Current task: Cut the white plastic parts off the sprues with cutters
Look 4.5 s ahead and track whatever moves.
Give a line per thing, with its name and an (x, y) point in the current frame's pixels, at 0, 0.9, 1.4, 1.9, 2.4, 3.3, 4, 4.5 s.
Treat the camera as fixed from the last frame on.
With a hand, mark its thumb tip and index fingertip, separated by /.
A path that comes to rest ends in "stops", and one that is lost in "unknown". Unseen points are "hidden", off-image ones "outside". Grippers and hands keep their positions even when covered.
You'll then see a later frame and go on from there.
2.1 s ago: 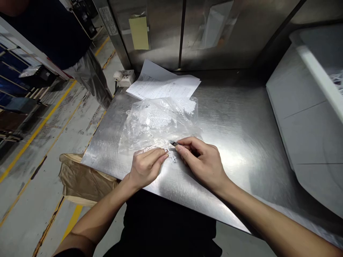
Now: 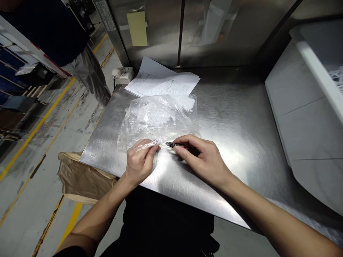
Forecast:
white plastic sprue: (163, 146) (164, 145) (161, 148) (161, 147) (165, 146) (169, 152) stops
left hand: (156, 145)/(161, 149) (158, 144)/(160, 151) (157, 144)/(159, 152) (158, 144)/(160, 151) (159, 145)/(160, 153) (165, 154)/(167, 157) stops

